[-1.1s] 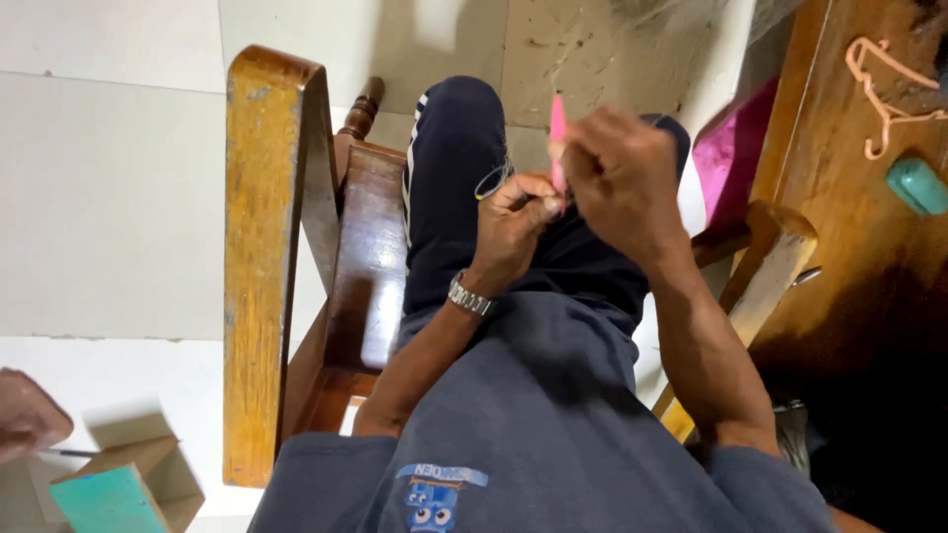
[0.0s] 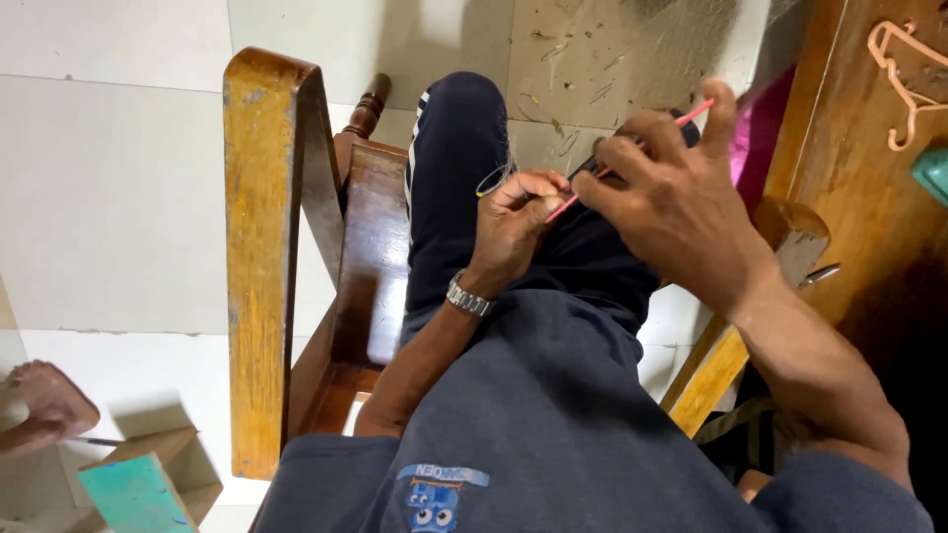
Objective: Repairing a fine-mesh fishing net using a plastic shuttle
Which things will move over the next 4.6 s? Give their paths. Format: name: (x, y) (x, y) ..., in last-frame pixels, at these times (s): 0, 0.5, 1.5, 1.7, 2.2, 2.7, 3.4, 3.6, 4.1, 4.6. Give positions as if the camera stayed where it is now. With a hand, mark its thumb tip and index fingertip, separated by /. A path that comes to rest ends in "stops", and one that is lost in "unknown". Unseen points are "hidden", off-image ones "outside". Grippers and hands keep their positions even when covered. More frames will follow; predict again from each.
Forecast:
pink plastic netting shuttle: (628, 160) (567, 285) (503, 460) (531, 469) (568, 442) (657, 386) (586, 378) (578, 368) (624, 353) (624, 359)
fine-mesh fishing net: (595, 166) (614, 157) (620, 170) (621, 175) (627, 179) (628, 164) (620, 170) (620, 172) (634, 161) (664, 156)
left hand: (561, 203)/(555, 200) (559, 200)/(552, 195) (548, 225)/(540, 218) (548, 229)/(542, 223) (546, 227)/(537, 224) (534, 215)/(523, 205) (520, 234)/(506, 225) (518, 234)/(505, 225) (556, 214)/(547, 192) (608, 221)/(614, 201)
right hand: (602, 177)/(583, 182) (571, 274)/(545, 279) (515, 458)/(489, 457) (537, 472)/(509, 474) (566, 444)/(543, 450) (659, 393)/(633, 388) (595, 390)/(571, 392) (586, 379)/(564, 380) (586, 339)/(575, 325) (581, 339)/(569, 330)

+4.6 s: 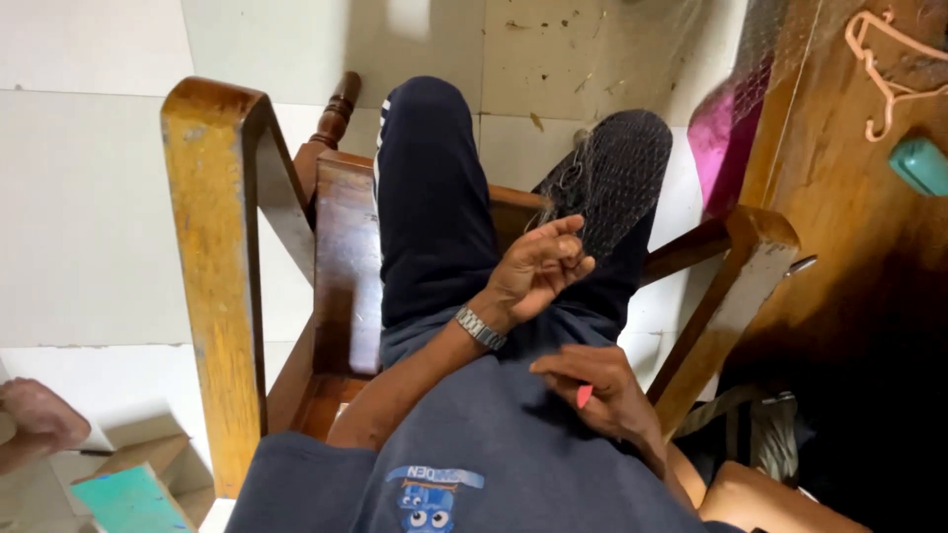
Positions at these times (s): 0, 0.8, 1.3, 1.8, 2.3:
pink plastic netting shuttle: (585, 394) (540, 376) (544, 388) (586, 352) (509, 354)
fine-mesh fishing net: (625, 178) (591, 160) (592, 162) (564, 140) (536, 76)
left hand: (571, 246)/(578, 223) (539, 234)/(537, 207) (533, 248)/(534, 242) (485, 214)/(487, 208) (457, 212)/(451, 201)
right hand: (543, 374)/(531, 365) (509, 358)/(498, 350) (519, 364)/(494, 356) (544, 329)/(534, 321) (488, 331)/(478, 329)

